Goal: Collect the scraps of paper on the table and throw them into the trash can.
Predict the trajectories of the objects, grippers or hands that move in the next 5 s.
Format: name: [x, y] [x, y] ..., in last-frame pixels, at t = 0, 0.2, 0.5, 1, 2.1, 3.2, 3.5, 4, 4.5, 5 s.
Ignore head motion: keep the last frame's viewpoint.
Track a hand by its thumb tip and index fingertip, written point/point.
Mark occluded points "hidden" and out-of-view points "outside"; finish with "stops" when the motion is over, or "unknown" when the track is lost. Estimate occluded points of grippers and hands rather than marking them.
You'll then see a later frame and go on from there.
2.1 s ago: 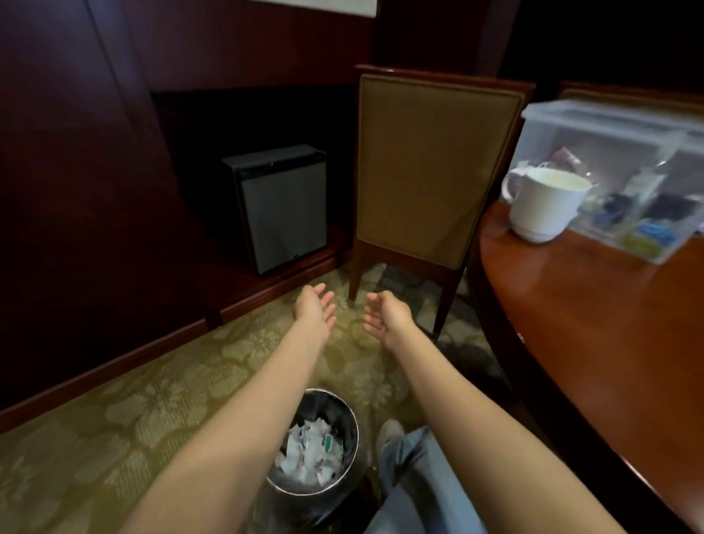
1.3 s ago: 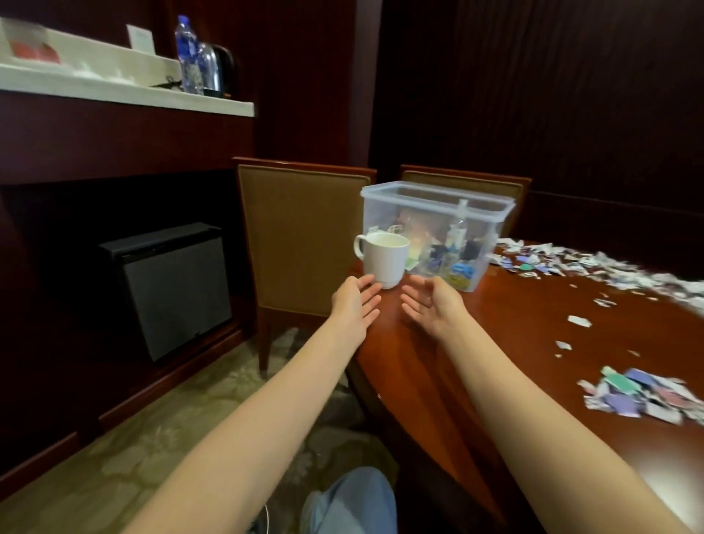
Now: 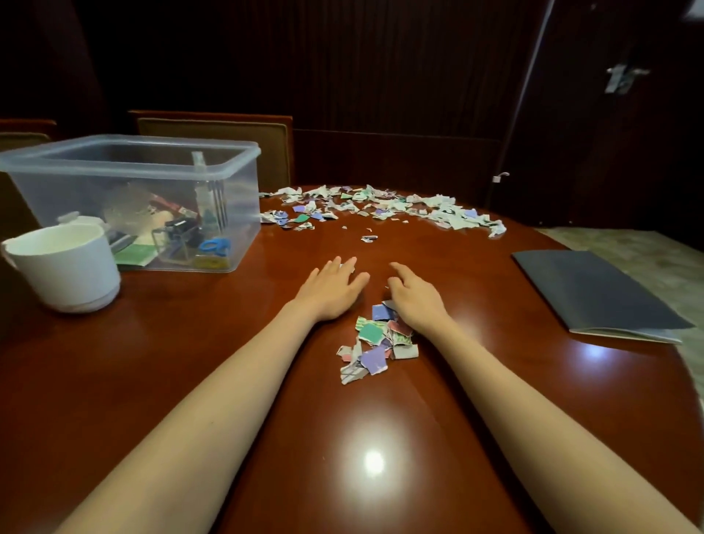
first bunch of torn colored paper scraps: [376, 341] [376, 341] [376, 341] [376, 341] [365, 326] [366, 328] [381, 320] [369, 324] [325, 312] [305, 304]
left hand: [365, 272]/[353, 254] [340, 248]/[336, 232] [329, 240]/[322, 222] [314, 224]/[304, 215] [325, 256]/[336, 254] [396, 369]/[355, 273] [398, 345]/[372, 286] [370, 305]/[367, 311] [324, 294]/[332, 297] [305, 289]/[324, 286]
right hand: [392, 273]/[389, 258] [384, 259]/[376, 245] [386, 233]/[374, 224] [350, 231]/[352, 221] [350, 275]/[336, 280] [383, 276]/[368, 270] [410, 285]/[388, 272] [403, 283]/[381, 285] [336, 286]/[319, 281] [317, 282]/[291, 277]

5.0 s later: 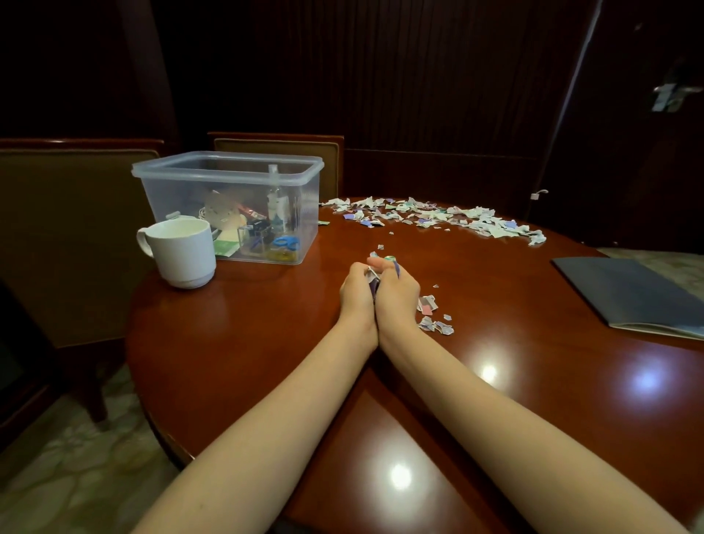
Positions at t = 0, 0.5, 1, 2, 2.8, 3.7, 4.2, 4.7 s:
first bunch of torn colored paper scraps: [375, 282] [358, 283] [331, 281] [8, 414] outside outside stops
left hand: [371, 273]/[388, 270] [351, 273]/[351, 267] [326, 268]/[327, 266] outside outside outside outside outside
right hand: [381, 268]/[362, 261] [367, 275]/[353, 254] [329, 260]/[315, 255] outside outside outside outside [3, 394]/outside

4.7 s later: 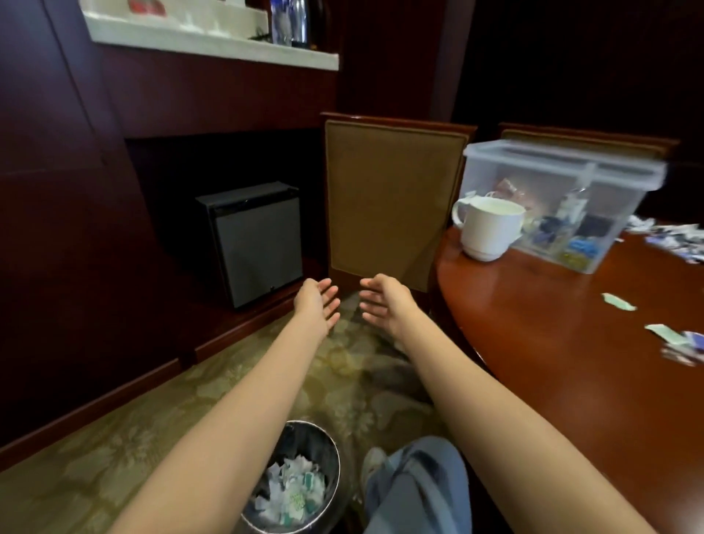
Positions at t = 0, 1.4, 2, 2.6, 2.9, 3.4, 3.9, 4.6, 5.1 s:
second bunch of torn colored paper scraps: [682, 345] [682, 345] [682, 345] [682, 345] [682, 345] [682, 345] [682, 345] [682, 345] outside
left hand: [320, 288]/[335, 281] [676, 309]/[654, 293] outside [698, 263]/[701, 254] [678, 256]/[675, 240] [677, 257]/[644, 241] [678, 263]/[700, 264] [695, 291]/outside outside
right hand: [369, 285]/[357, 283] outside outside outside outside [692, 264]/[691, 254] outside/[693, 280] outside outside

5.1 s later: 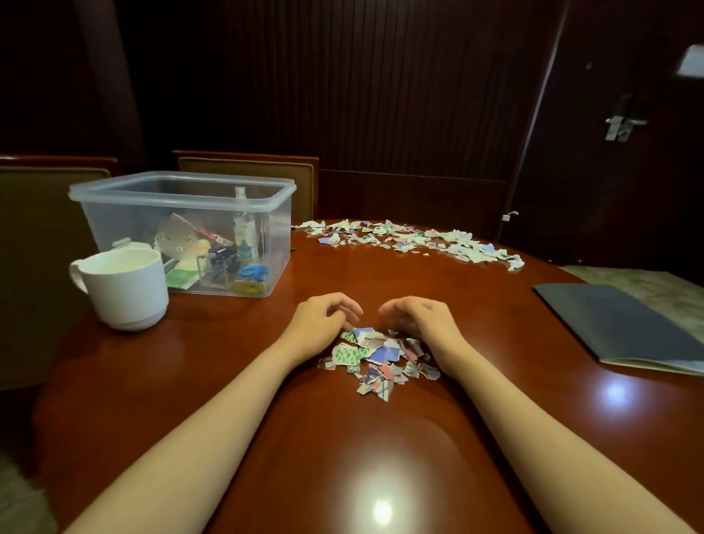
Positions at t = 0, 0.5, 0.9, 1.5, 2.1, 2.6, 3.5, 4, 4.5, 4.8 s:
second bunch of torn colored paper scraps: [380, 359] [375, 373] [378, 371] [383, 377] [370, 375] [350, 370] [393, 375] [409, 376] [405, 379] [400, 372]
left hand: [339, 310]/[362, 313] [375, 315]/[367, 291] [395, 420]/[365, 312] [400, 400]/[385, 312] [333, 360]/[336, 326] [328, 355]/[341, 325] [413, 400]/[379, 340] [408, 392]/[388, 351] [416, 397]/[386, 364] [409, 400]/[388, 373]
right hand: [396, 303]/[377, 309] [376, 305]/[363, 295] [378, 319]/[359, 323] [417, 317]/[396, 312] [371, 402]/[375, 338] [323, 389]/[351, 327] [407, 320]/[397, 316] [414, 373]/[400, 358] [416, 396]/[412, 389] [408, 398]/[400, 376]

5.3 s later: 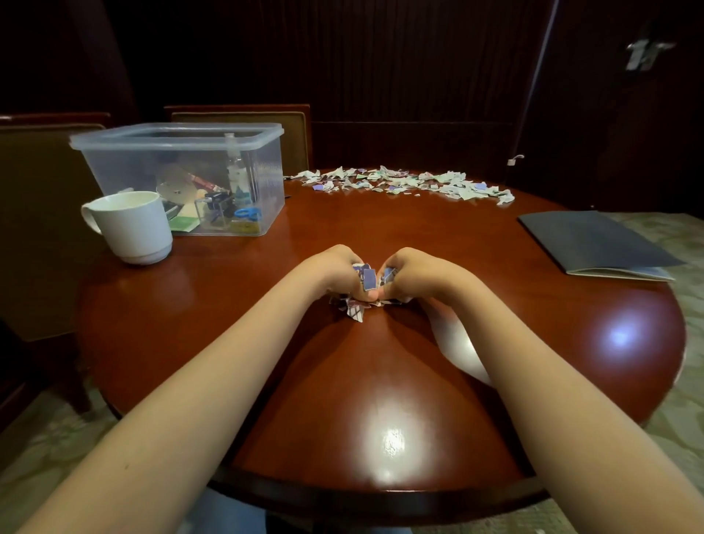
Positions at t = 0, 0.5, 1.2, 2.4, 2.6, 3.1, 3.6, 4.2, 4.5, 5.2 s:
second bunch of torn colored paper scraps: [371, 281] [361, 273] [352, 271] [326, 281] [331, 281] [320, 278] [310, 284] [317, 289] [312, 291] [334, 301]
left hand: [372, 299]/[367, 290] [349, 287]/[373, 270] [366, 260]/[371, 259] [328, 285]/[336, 284] [323, 285]/[345, 281] [330, 270]/[341, 273] [313, 280]/[323, 278] [323, 285]/[330, 285] [321, 286]/[326, 284] [344, 301]/[346, 301]
right hand: [368, 296]/[376, 294] [371, 257]/[364, 258] [369, 244]/[356, 234] [351, 284]/[344, 276] [336, 289]/[336, 270] [328, 271]/[332, 257] [337, 304]/[333, 297] [357, 310]/[348, 302] [352, 315]/[336, 298] [356, 309]/[350, 312]

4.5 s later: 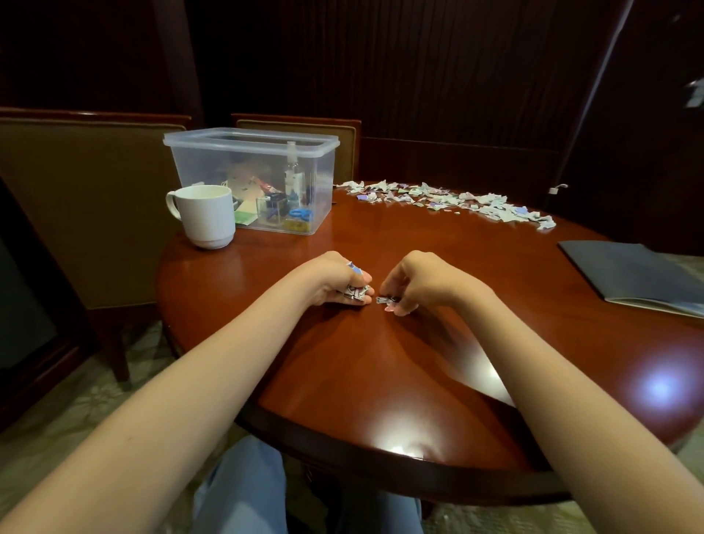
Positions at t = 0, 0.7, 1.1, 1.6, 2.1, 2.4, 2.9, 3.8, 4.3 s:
second bunch of torn colored paper scraps: [357, 287] [378, 298] [388, 294] [395, 307] [358, 274] [282, 262] [48, 320] outside outside
left hand: [367, 284]/[371, 283] [388, 299]/[390, 299] [398, 304]/[388, 294] [409, 294]/[397, 286] [353, 279]/[374, 265] [284, 266]/[296, 257] [57, 321]/[60, 307] outside outside
right hand: [393, 313]/[379, 297] [397, 308]/[390, 311] [412, 302]/[405, 302] [410, 313]/[405, 310] [373, 276]/[365, 265] [291, 260]/[289, 251] [56, 317]/[58, 309] outside outside

